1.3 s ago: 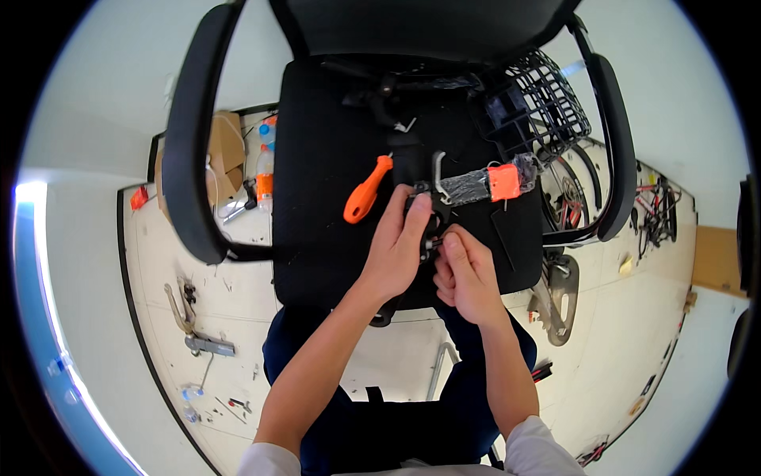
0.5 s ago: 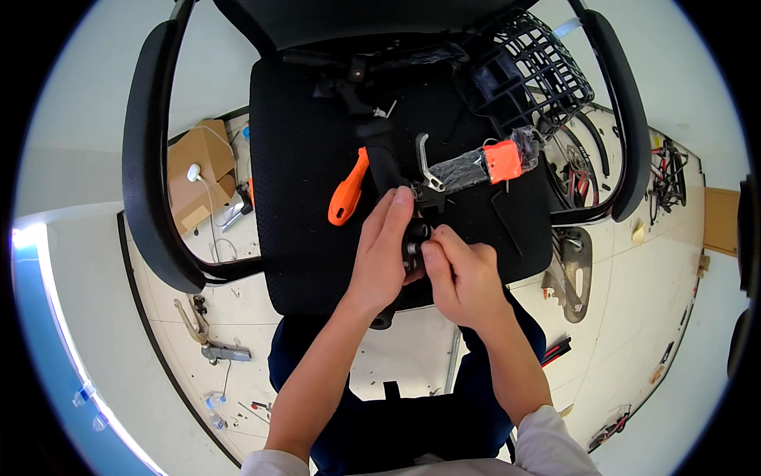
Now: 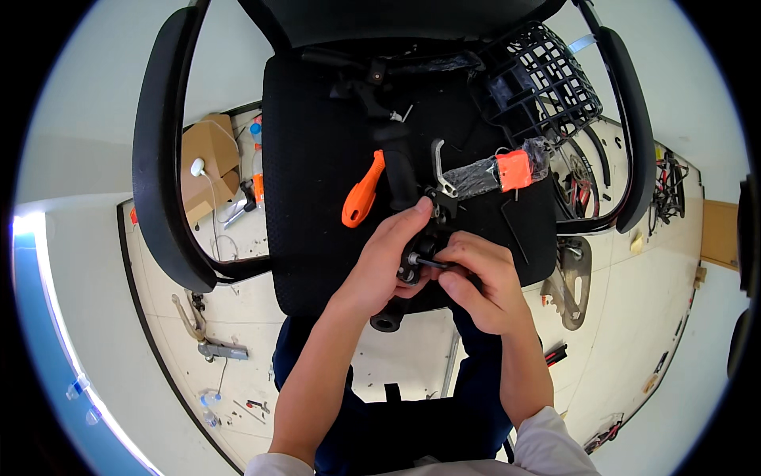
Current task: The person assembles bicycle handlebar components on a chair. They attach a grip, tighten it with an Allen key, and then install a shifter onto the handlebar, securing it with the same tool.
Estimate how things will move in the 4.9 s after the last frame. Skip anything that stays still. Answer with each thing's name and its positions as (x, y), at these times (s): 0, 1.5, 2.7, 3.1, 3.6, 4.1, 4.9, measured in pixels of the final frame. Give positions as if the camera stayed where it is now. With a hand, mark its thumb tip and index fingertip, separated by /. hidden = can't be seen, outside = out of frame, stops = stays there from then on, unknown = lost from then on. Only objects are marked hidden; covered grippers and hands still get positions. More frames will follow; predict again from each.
black brake caliper: (419, 244) (430, 228) (456, 215) (440, 219) (432, 201) (418, 190) (419, 190)
long black Allen key: (438, 264) (514, 248) (527, 212) (505, 229) (501, 226) (495, 206) (494, 208)
left hand: (423, 198)/(438, 239) (423, 208)/(442, 207) (451, 205)/(457, 196) (434, 200)/(450, 197) (436, 193)/(443, 190) (422, 183)/(429, 179) (424, 187)/(429, 180)
right hand: (439, 278)/(443, 271) (493, 248)/(495, 243) (501, 208)/(497, 200) (473, 237)/(473, 224) (468, 229)/(465, 218) (457, 209)/(454, 203) (456, 216)/(453, 211)

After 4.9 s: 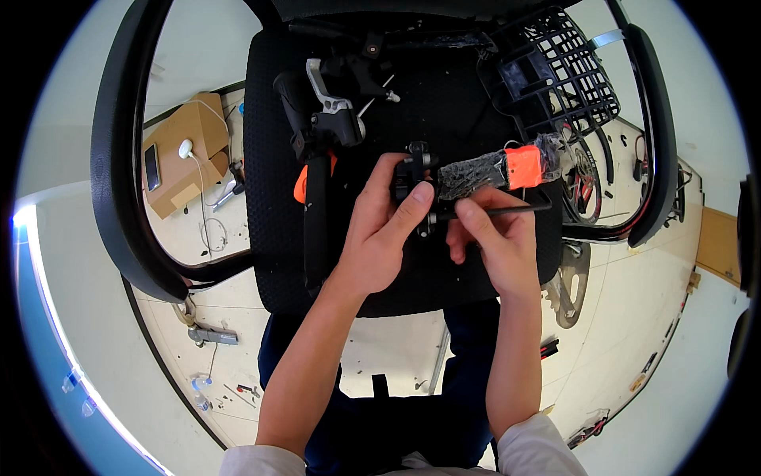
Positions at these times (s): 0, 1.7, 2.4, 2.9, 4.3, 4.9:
black brake caliper: (419, 186) (442, 212) (443, 228) (422, 204) (440, 214) (429, 206)
long black Allen key: (502, 211) (519, 204) (527, 212) (499, 211) (498, 219) (503, 201)
left hand: (425, 183)/(430, 174) (452, 206)/(451, 198) (455, 213)/(462, 214) (435, 178)/(434, 205) (463, 212)/(442, 223) (435, 202)/(432, 201)
right hand: (459, 217)/(455, 210) (488, 190)/(481, 191) (482, 198)/(479, 198) (462, 208)/(450, 187) (572, 184)/(562, 229) (459, 192)/(458, 188)

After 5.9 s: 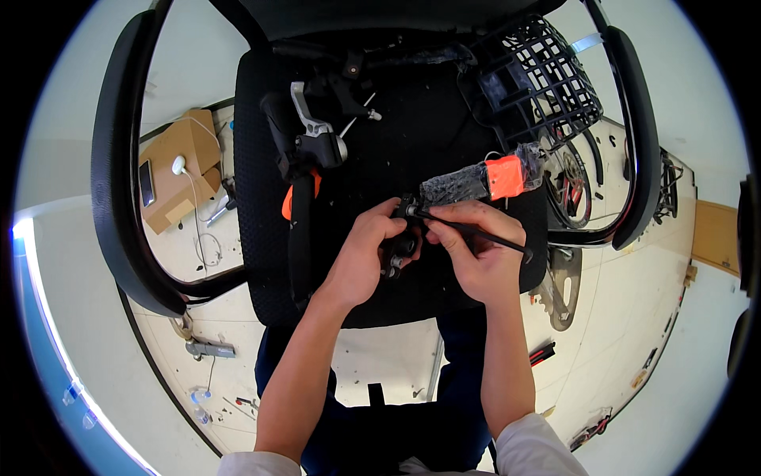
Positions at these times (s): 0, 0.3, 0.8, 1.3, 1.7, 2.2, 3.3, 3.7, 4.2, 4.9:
black brake caliper: (403, 236) (407, 223) (402, 236) (402, 227) (401, 226) (399, 235) (384, 227) (403, 221) (405, 222) (428, 218)
long black Allen key: (480, 233) (483, 223) (479, 237) (477, 224) (477, 229) (477, 239) (481, 205) (477, 216) (479, 219) (483, 205)
left hand: (398, 218)/(415, 230) (404, 226)/(404, 218) (401, 218)/(419, 227) (402, 215)/(409, 223) (396, 214)/(405, 222) (396, 214)/(413, 222) (381, 210)/(404, 196) (412, 237)/(414, 209) (410, 237)/(409, 207) (414, 237)/(429, 188)
right hand: (436, 222)/(436, 211) (442, 213)/(437, 216) (434, 225)/(433, 214) (443, 216)/(436, 214) (431, 217)/(430, 213) (433, 225)/(432, 218) (460, 212)/(454, 215) (430, 217)/(428, 210) (430, 229)/(435, 212) (448, 220)/(441, 203)

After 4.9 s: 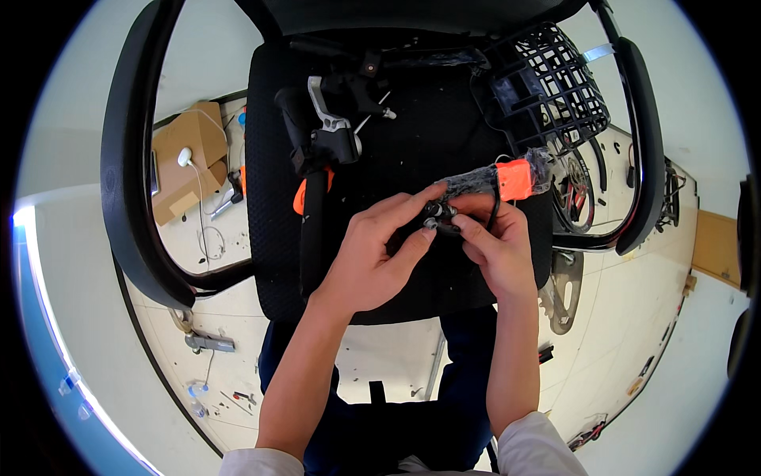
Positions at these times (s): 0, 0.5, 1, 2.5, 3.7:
black brake caliper: (440, 218) (412, 216) (407, 200) (377, 224) (369, 235)
long black Allen key: (493, 207) (494, 195) (455, 222) (428, 252) (417, 314)
left hand: (426, 235)/(442, 188) (405, 187)/(424, 186) (396, 174)/(409, 168) (388, 196)/(384, 203) (401, 195)/(401, 220)
right hand: (459, 220)/(452, 203) (462, 210)/(452, 205) (430, 225)/(425, 239) (436, 238)/(455, 274) (398, 238)/(388, 264)

